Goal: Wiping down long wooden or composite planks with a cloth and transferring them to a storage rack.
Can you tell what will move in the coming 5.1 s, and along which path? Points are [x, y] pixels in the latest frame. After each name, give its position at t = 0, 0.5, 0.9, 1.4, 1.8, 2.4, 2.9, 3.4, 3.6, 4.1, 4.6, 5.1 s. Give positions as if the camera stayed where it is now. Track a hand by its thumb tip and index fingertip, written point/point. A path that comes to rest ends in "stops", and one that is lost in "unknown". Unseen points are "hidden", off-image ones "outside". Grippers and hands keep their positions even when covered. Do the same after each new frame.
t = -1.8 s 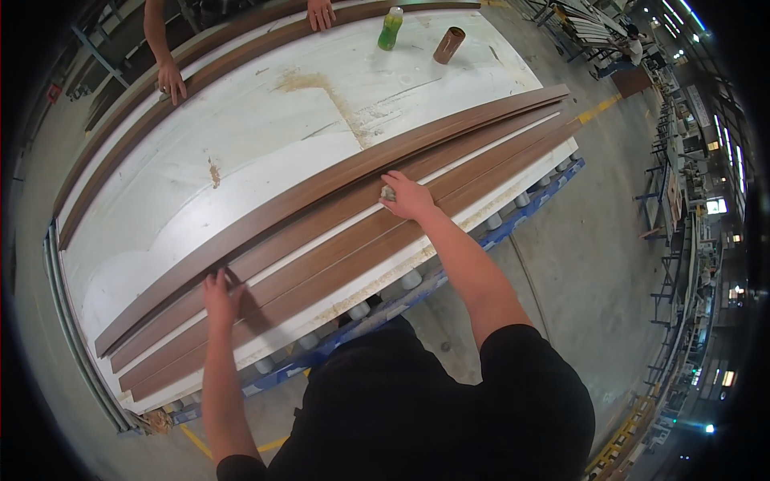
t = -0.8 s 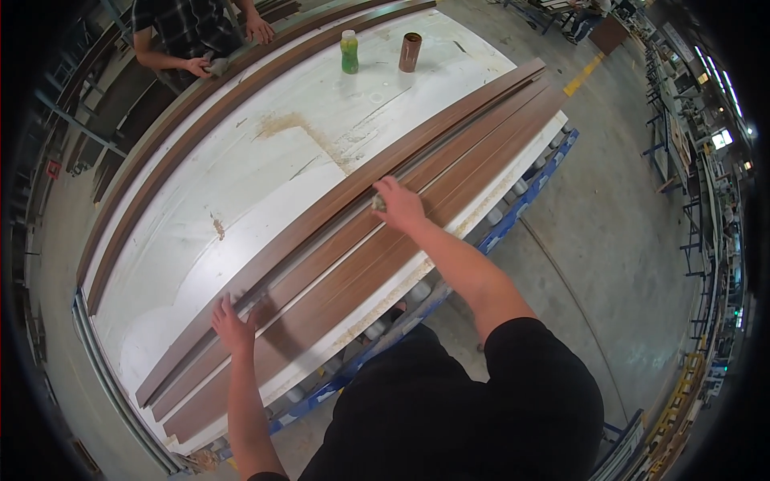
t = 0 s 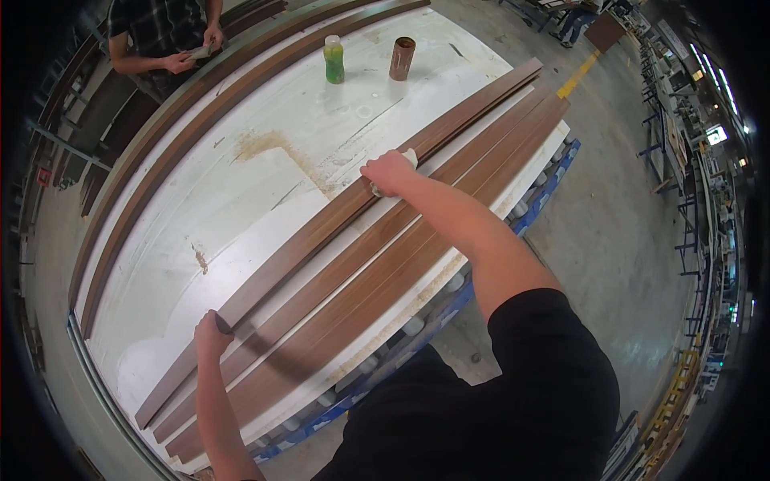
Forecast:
crumpled off-white cloth: [407, 160] [409, 164] [398, 215] [396, 270] [384, 283] [394, 282] [406, 277] [404, 278] [390, 288] [358, 308] [355, 304] [446, 235]
long brown plank: [371, 307] [371, 307] [371, 307] [371, 307] [371, 307] [371, 307] [371, 307] [371, 307] [371, 307] [371, 307] [338, 340] [370, 312]
long brown plank: [357, 291] [357, 291] [357, 291] [357, 291] [357, 291] [357, 291] [357, 291] [357, 291] [357, 291] [339, 295] [361, 260] [361, 260]
stack of long brown planks: [320, 231] [323, 236] [281, 251] stops
left hand: [231, 340]/[218, 323] [245, 330]/[228, 313] [262, 330]/[241, 316] [307, 363]/[285, 346] [329, 375]/[308, 356] [332, 379]/[308, 358] [329, 379]/[302, 364] [315, 373]/[294, 361] [310, 370]/[291, 358] [294, 359]/[281, 350] [311, 358]/[296, 348] [332, 364]/[309, 346]
right hand: [383, 187]/[372, 177] [384, 190]/[375, 178] [390, 221]/[402, 193] [390, 286]/[400, 269] [385, 302]/[384, 286] [391, 300]/[389, 284] [405, 290]/[403, 277] [407, 287]/[404, 274] [393, 296]/[388, 281] [355, 317]/[353, 301] [350, 315]/[351, 296] [432, 249]/[433, 234]

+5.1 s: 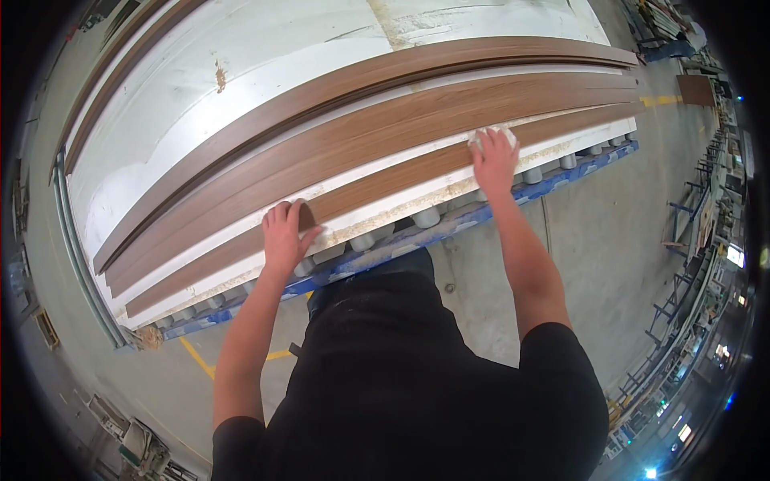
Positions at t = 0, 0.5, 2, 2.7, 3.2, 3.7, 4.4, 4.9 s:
crumpled off-white cloth: [493, 138] [461, 144] [550, 122] [570, 104] [554, 113] [479, 147] [492, 139] [576, 116]
long brown plank: [385, 184] [377, 187] [374, 192] [372, 194] [375, 195] [371, 198] [373, 195] [358, 183]
left hand: [321, 230]/[302, 202] [304, 236]/[292, 209] [340, 211]/[331, 186] [377, 211]/[369, 179] [377, 210]/[372, 182] [375, 211]/[370, 188] [378, 210]/[370, 187] [379, 196]/[377, 165]
right hand: [474, 145]/[481, 131] [444, 163]/[443, 147] [539, 123]/[549, 115] [564, 105]/[573, 102] [545, 119]/[554, 106] [478, 155]/[485, 139] [489, 147]/[494, 132] [576, 112]/[577, 116]

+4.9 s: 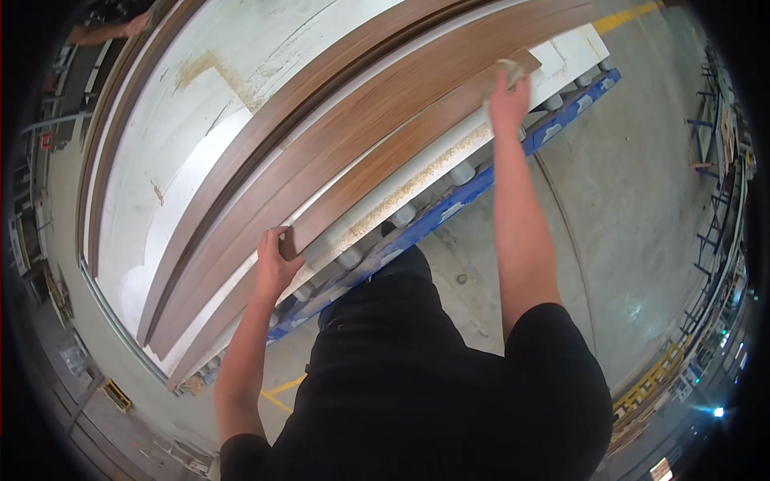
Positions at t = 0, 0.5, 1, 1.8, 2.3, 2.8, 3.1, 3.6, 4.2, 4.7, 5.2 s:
crumpled off-white cloth: [507, 73] [437, 125] [443, 114] [365, 175] [372, 157] [280, 232] [224, 310] [270, 270] [325, 199] [336, 206] [246, 272]
long brown plank: [325, 213] [305, 244] [279, 271] [276, 271] [273, 260] [255, 273] [285, 244] [310, 236] [351, 191] [353, 195] [333, 206]
left hand: [298, 255]/[285, 230] [366, 215]/[349, 187] [258, 318]/[234, 299] [241, 325]/[222, 314] [226, 322]/[218, 314] [221, 316]/[217, 314] [227, 316]/[219, 306] [229, 335]/[214, 322] [257, 300]/[240, 286] [234, 326]/[217, 312] [232, 324]/[216, 312]
right hand: [500, 70]/[510, 72] [429, 135]/[439, 111] [432, 119]/[452, 104] [360, 187]/[361, 166] [374, 173]/[369, 150] [282, 251]/[271, 243] [235, 315]/[226, 308] [279, 280]/[268, 268] [317, 218]/[317, 198] [343, 225]/[331, 197] [258, 307]/[243, 293]

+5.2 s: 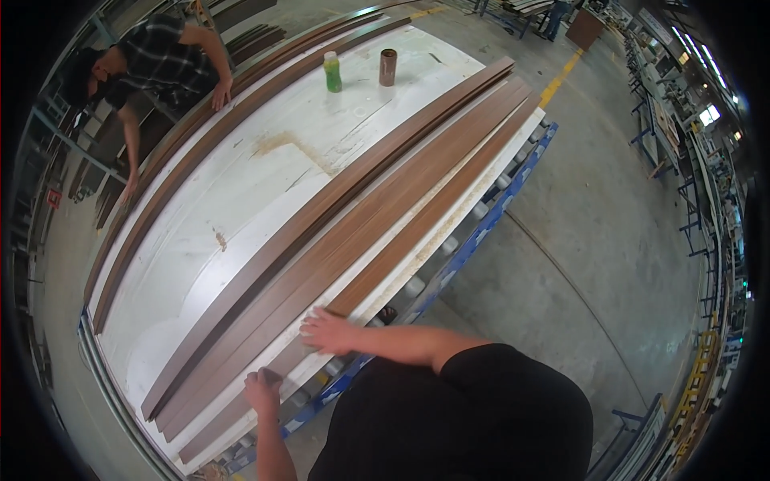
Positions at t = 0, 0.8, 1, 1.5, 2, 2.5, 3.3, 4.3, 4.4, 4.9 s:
crumpled off-white cloth: [309, 319] [362, 292] [395, 260] [299, 355] [309, 349] [344, 319] [293, 364] [273, 381] [263, 395] [241, 420]
long brown plank: [391, 256] [322, 330] [325, 333] [309, 348] [305, 353] [283, 371] [276, 378] [266, 394] [263, 399] [245, 405]
left hand: [279, 386]/[262, 370] [308, 361]/[292, 353] [302, 367]/[276, 355] [259, 406]/[240, 393] [256, 410]/[234, 399] [214, 428]/[202, 434] [221, 422]/[222, 424] [216, 431]/[218, 422] [213, 436]/[217, 428] [206, 431]/[211, 425]
right hand: [319, 355]/[303, 341] [371, 302]/[353, 285] [398, 271]/[385, 252] [307, 363]/[291, 349] [320, 352]/[298, 348] [354, 321]/[328, 309] [304, 366]/[278, 359] [284, 380]/[258, 380] [271, 392]/[248, 393] [241, 420]/[221, 418]

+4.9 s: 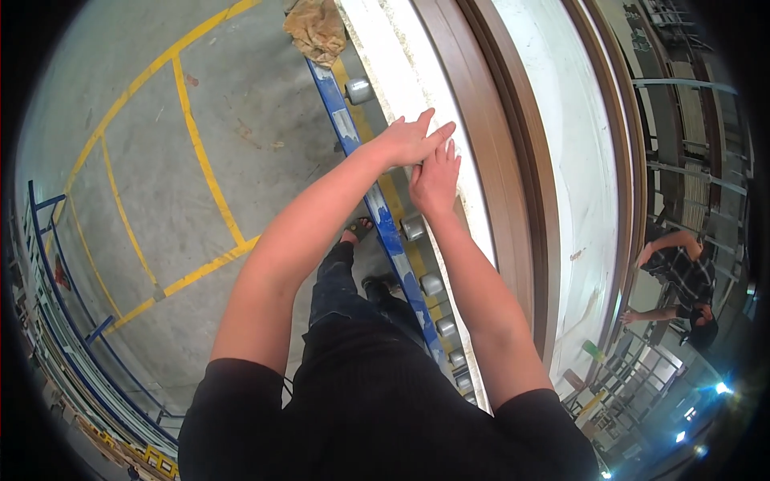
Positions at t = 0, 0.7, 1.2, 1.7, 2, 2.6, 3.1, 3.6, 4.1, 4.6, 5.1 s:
crumpled off-white cloth: [420, 170] [438, 182] [472, 327] [450, 370] [463, 382] [476, 399] [504, 367] [492, 368] [478, 368] [483, 363] [499, 332]
long brown plank: [463, 228] [478, 260] [475, 297] [485, 344] [474, 349] [478, 354] [519, 310] [510, 290] [450, 226] stops
long brown plank: [503, 240] [503, 240] [503, 240] [503, 240] [503, 240] [503, 240] [503, 240] [503, 240] [511, 286] [498, 301] [492, 317]
left hand: [450, 127]/[428, 109] [423, 184]/[435, 154] [437, 226]/[464, 203] [446, 255]/[469, 242] [416, 195]/[455, 183] [402, 145]/[411, 135] [477, 124]/[481, 121] [484, 129]/[493, 124] [477, 257]/[499, 230] [458, 274]/[483, 247] [462, 290]/[486, 273]
right hand: [417, 166]/[432, 135] [432, 197]/[452, 168] [465, 335]/[482, 317] [467, 368]/[464, 365] [480, 391]/[477, 380] [491, 404]/[486, 405] [519, 371]/[515, 365] [511, 367]/[502, 367] [496, 358]/[509, 358] [502, 361]/[504, 361] [488, 334]/[502, 333]

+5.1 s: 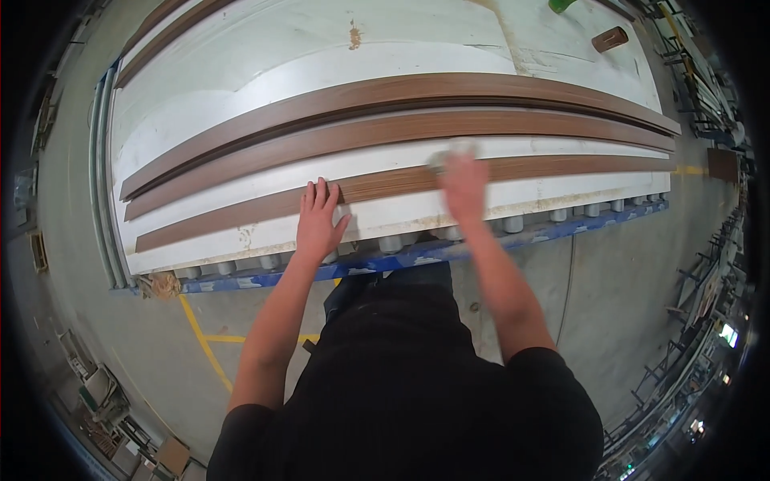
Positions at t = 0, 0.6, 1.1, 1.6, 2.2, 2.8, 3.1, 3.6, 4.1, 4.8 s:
crumpled off-white cloth: [448, 160] [475, 164] [485, 171] [569, 180] [492, 179] [566, 177] [506, 179] [576, 175] [596, 167] [598, 160]
long brown plank: [397, 182] [410, 186] [445, 184] [446, 197] [453, 197] [420, 200] [410, 201] [395, 198] [391, 191] [367, 195]
left hand: [348, 217]/[335, 186] [374, 207]/[343, 177] [452, 204]/[447, 170] [437, 215]/[432, 185] [462, 207]/[472, 181] [418, 222]/[421, 189] [470, 206]/[483, 176] [393, 218]/[397, 187] [409, 208]/[414, 176] unknown
right hand: [444, 176]/[450, 157] [478, 184]/[472, 167] [478, 194]/[482, 164] [567, 195]/[566, 177] [486, 209]/[478, 195] [563, 195]/[560, 181] [505, 206]/[498, 187] [565, 193]/[571, 175] [588, 174]/[594, 162] [586, 158]/[596, 152]

